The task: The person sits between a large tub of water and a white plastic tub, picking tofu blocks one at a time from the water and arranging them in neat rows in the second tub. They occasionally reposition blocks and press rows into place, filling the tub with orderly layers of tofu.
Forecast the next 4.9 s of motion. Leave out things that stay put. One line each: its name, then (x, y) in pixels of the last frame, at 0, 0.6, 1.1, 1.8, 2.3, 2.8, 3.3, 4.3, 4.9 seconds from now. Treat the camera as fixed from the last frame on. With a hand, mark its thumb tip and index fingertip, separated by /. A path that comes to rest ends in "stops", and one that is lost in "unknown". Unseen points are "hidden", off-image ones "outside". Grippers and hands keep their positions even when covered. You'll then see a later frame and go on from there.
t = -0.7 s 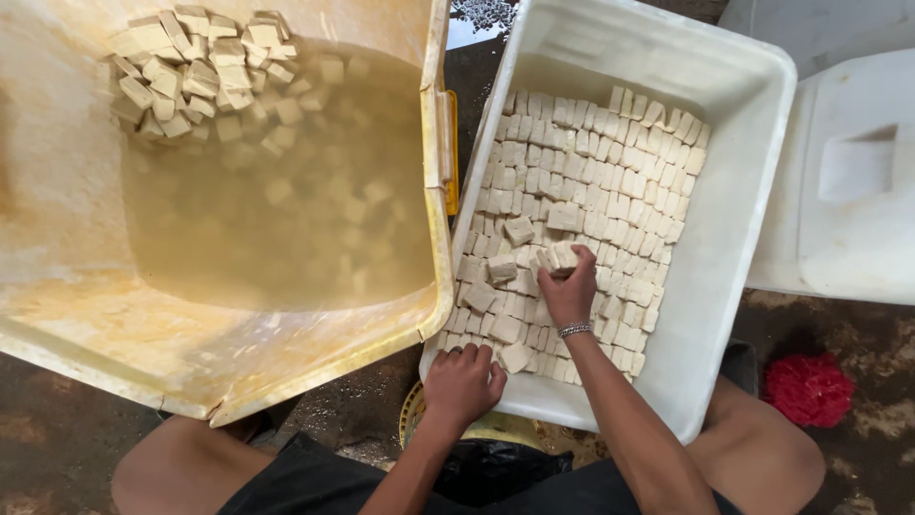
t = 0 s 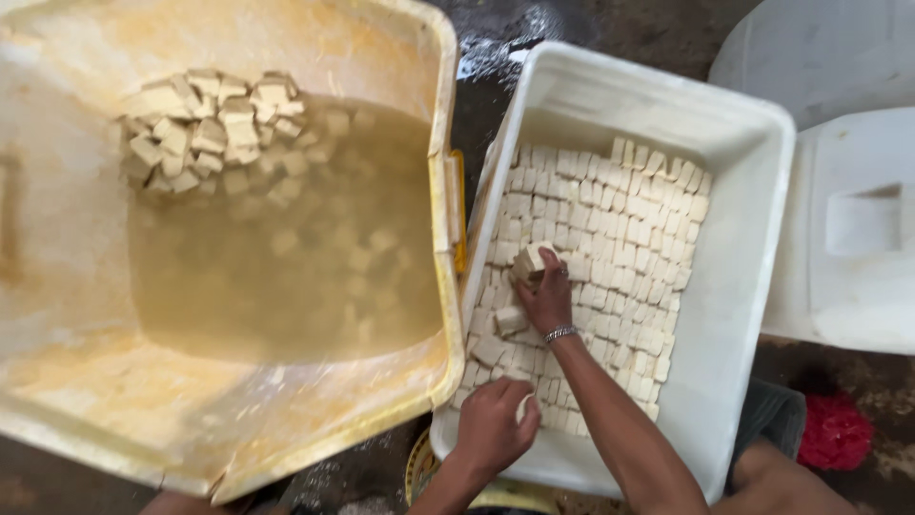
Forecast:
bunch of white tofu blocks: (533, 262) (535, 269) (552, 261) (571, 143) (563, 136) (557, 140) (562, 145) (584, 142) (584, 142)
left hand: (532, 400)/(527, 391) (513, 209)/(503, 183) (524, 216)/(511, 186) (522, 229)/(505, 196) (523, 229)/(504, 196) (524, 227)/(506, 192) (523, 229)/(504, 195) (523, 217)/(506, 186) (522, 220)/(504, 189)
right hand: (515, 276)/(545, 242) (506, 291)/(548, 268) (531, 282)/(577, 257) (594, 158)/(558, 147) (551, 153)/(555, 145) (555, 147)/(555, 140) (550, 156)/(559, 155) (523, 359)/(522, 343) (519, 387)/(517, 376)

